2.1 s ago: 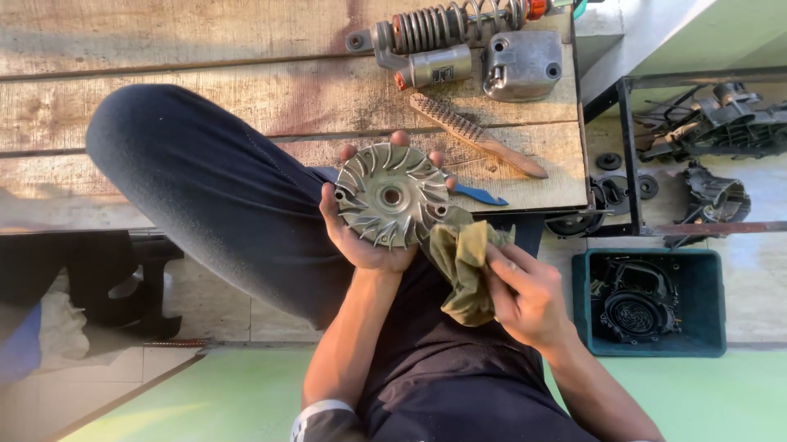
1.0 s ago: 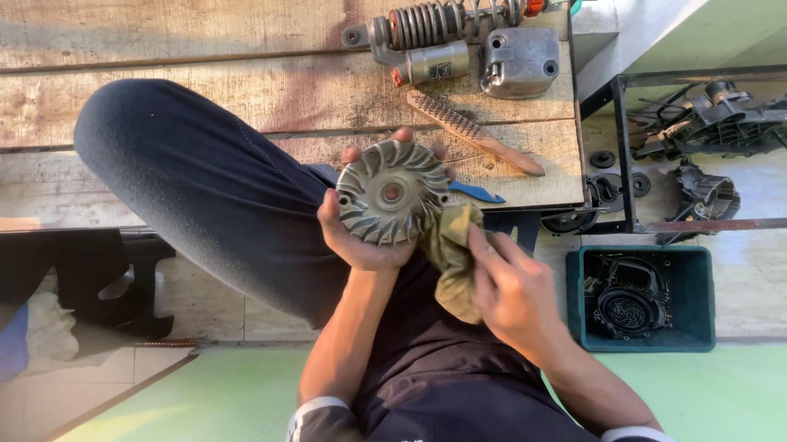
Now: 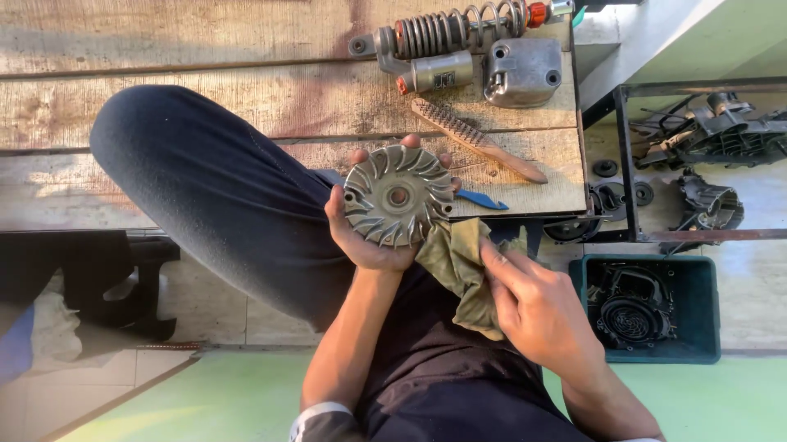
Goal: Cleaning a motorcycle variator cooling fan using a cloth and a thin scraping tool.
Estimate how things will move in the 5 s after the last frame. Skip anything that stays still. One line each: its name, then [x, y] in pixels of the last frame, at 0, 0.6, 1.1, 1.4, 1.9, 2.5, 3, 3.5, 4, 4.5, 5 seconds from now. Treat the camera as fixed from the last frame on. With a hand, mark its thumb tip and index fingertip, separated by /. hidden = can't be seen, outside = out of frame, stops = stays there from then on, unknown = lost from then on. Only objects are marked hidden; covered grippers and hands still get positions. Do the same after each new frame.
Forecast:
round finned metal variator fan: [397, 196] [412, 202] [421, 221] [418, 229] [410, 227] [406, 230] [411, 228] [409, 233] [395, 238] [374, 234] [389, 234]
olive green cloth: [467, 270] [466, 264] [475, 275] [477, 278] [502, 288] [476, 287] [475, 290] [469, 290] [466, 289] [475, 291] [463, 286]
left hand: [339, 187]/[359, 151] [363, 194]/[380, 156] [372, 211]/[402, 167] [372, 224]/[399, 177] [356, 219]/[389, 172] [356, 228]/[385, 177] [363, 222]/[396, 175] [359, 227]/[388, 180] [345, 236]/[368, 187] [316, 235]/[340, 185] [326, 235]/[353, 184]
right hand: [497, 281]/[478, 242] [494, 276]/[481, 238] [502, 293]/[487, 253] [505, 296]/[487, 258] [552, 309]/[528, 262] [518, 317]/[492, 282] [512, 312]/[489, 277] [504, 307]/[482, 271] [499, 309]/[478, 279] [513, 310]/[497, 282] [497, 306]/[472, 271]

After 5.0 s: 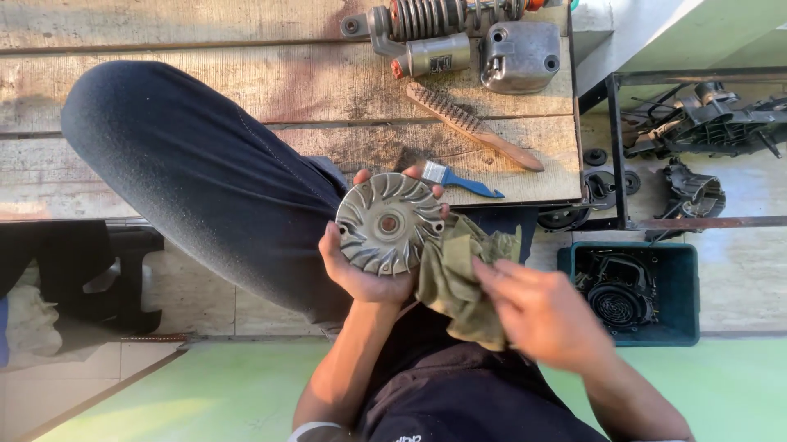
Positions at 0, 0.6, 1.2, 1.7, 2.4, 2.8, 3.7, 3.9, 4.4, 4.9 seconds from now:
round finned metal variator fan: [389, 223] [395, 220] [396, 216] [399, 217] [404, 213] [406, 223] [401, 227] [391, 223] [400, 223] [397, 216]
olive green cloth: [464, 277] [463, 270] [461, 268] [464, 273] [467, 269] [473, 275] [472, 278] [471, 273] [468, 268] [469, 262]
left hand: [322, 225]/[351, 171] [343, 228]/[371, 167] [345, 218]/[374, 161] [347, 214]/[379, 161] [352, 210]/[381, 159] [345, 219]/[381, 166] [336, 223]/[368, 166] [332, 220]/[367, 160] [345, 230]/[376, 171] [343, 219]/[372, 161]
right hand: [499, 297]/[473, 262] [489, 282]/[471, 248] [488, 281]/[469, 244] [495, 290]/[471, 252] [498, 285]/[474, 246] [499, 286]/[474, 248] [493, 304]/[475, 256] [485, 294]/[466, 263] [491, 284]/[479, 259] [483, 286]/[468, 257]

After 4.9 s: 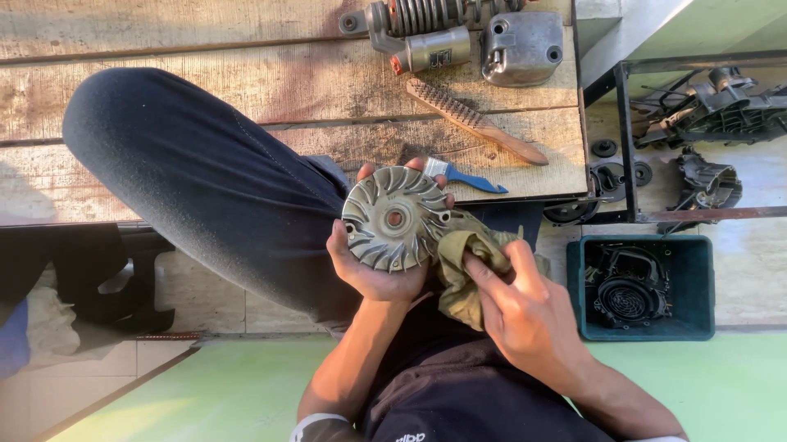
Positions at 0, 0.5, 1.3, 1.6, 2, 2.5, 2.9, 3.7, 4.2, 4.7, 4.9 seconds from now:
round finned metal variator fan: [395, 219] [396, 218] [390, 219] [387, 218] [397, 219] [392, 220] [391, 220] [374, 218] [397, 223] [417, 230] [418, 240]
olive green cloth: [467, 264] [468, 265] [462, 267] [465, 263] [470, 264] [474, 268] [482, 262] [487, 255] [481, 265] [487, 271] [492, 275]
left hand: [340, 223]/[368, 164] [342, 219]/[372, 165] [337, 225]/[365, 166] [331, 229]/[358, 168] [339, 227]/[369, 165] [330, 220]/[365, 161] [331, 220]/[365, 161] [321, 226]/[348, 166] [354, 229]/[384, 171] [371, 235]/[402, 177] [372, 239]/[402, 186]
right hand: [482, 288]/[466, 259] [485, 288]/[470, 257] [480, 280]/[461, 253] [487, 259]/[466, 243] [493, 262]/[469, 245] [495, 272]/[475, 264] [506, 256]/[492, 247] [538, 263]/[513, 233] [499, 274]/[487, 256] [515, 285]/[494, 253] [515, 287]/[500, 262]

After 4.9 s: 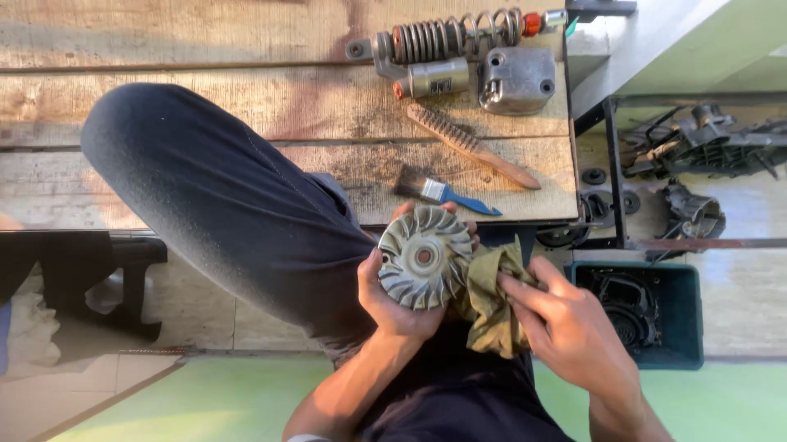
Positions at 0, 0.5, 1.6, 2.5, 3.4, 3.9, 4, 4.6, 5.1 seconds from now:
round finned metal variator fan: [424, 257] [334, 237] [408, 255] [385, 258] [365, 277] [403, 285] [400, 282] [381, 272] [386, 280]
olive green cloth: [494, 295] [518, 299] [505, 286] [500, 283] [510, 281] [507, 293] [506, 293] [502, 286] [482, 294]
left hand: [378, 254]/[410, 202] [262, 256]/[278, 186] [322, 259]/[346, 192] [322, 254]/[357, 185] [290, 277]/[319, 214] [352, 281]/[383, 216] [351, 283]/[380, 216] [323, 285]/[354, 209] [332, 285]/[357, 207]
right hand: [516, 308]/[503, 282] [574, 325]/[556, 308] [534, 298]/[529, 293] [543, 310]/[523, 293] [569, 297]/[541, 261] [546, 323]/[508, 296] [544, 328]/[498, 293] [547, 318]/[512, 294] [516, 335]/[468, 292]

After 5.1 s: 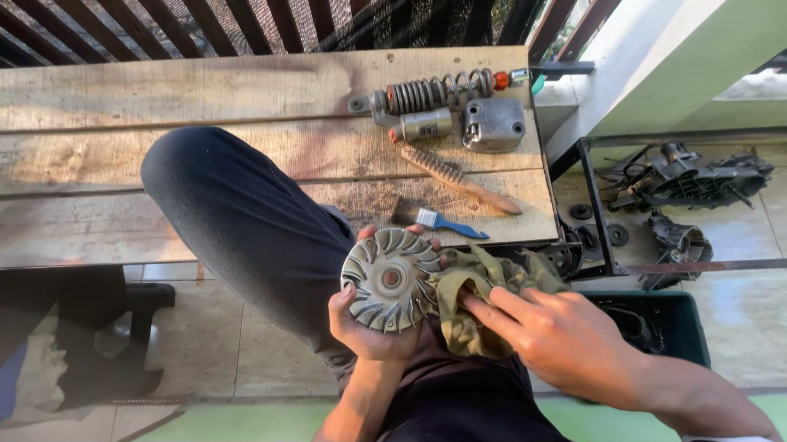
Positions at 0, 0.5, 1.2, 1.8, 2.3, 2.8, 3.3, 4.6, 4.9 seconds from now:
round finned metal variator fan: [391, 279] [415, 284] [408, 270] [379, 272] [403, 268] [384, 268] [419, 280] [411, 263] [389, 255]
olive green cloth: [480, 295] [484, 304] [506, 295] [502, 291] [495, 277] [493, 276] [470, 286] [463, 272] [494, 253]
left hand: [343, 284]/[363, 216] [374, 273]/[398, 220] [365, 270]/[389, 215] [347, 281]/[365, 219] [365, 295]/[372, 225] [368, 320]/[364, 242] [437, 332]/[423, 268] [404, 292]/[414, 220] [327, 263]/[368, 206]
right hand: [514, 332]/[466, 293] [533, 325]/[484, 283] [550, 317]/[523, 294] [543, 307]/[506, 272] [517, 318]/[490, 290] [540, 304]/[519, 277] [512, 306]/[466, 248] [497, 273]/[464, 250] [528, 287]/[515, 226]

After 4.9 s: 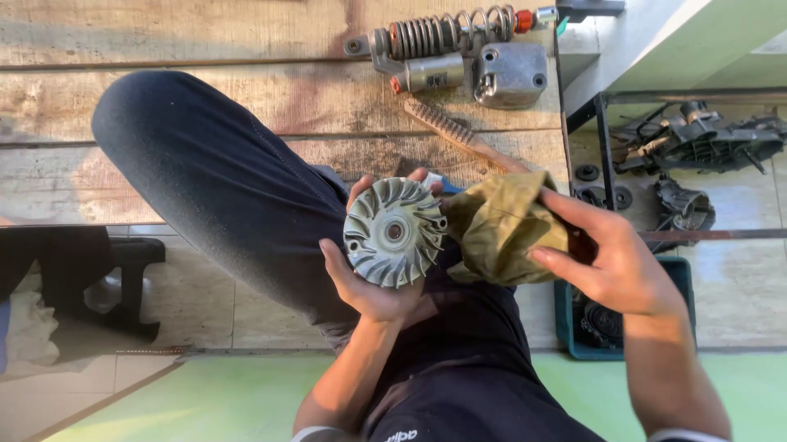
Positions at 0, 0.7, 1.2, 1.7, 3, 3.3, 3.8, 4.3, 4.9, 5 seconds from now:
round finned metal variator fan: [393, 232] [397, 219] [441, 221] [422, 214] [416, 206] [442, 214] [420, 202] [416, 203] [426, 207] [421, 209]
olive green cloth: [507, 228] [510, 239] [518, 218] [493, 224] [486, 207] [495, 208] [487, 199] [484, 201] [497, 203] [496, 205]
thin metal scraping tool: hidden hidden hidden hidden [541, 218] [515, 223] [524, 226] [520, 230] [505, 210] [505, 214]
left hand: [326, 240]/[371, 176] [339, 208]/[381, 150] [388, 221]/[440, 161] [383, 221]/[433, 152] [375, 197]/[405, 154] [420, 210]/[451, 157] [390, 204]/[420, 143] [386, 202]/[412, 153] [392, 210]/[427, 151] [382, 210]/[420, 151]
right hand: [542, 266]/[532, 200] [537, 252]/[524, 205] [495, 250]/[510, 194] [510, 275]/[508, 252] [547, 229]/[538, 207] [514, 230]/[508, 214] [518, 229]/[524, 234] [507, 227]/[517, 244] [497, 214]/[513, 225] [498, 214]/[512, 231]

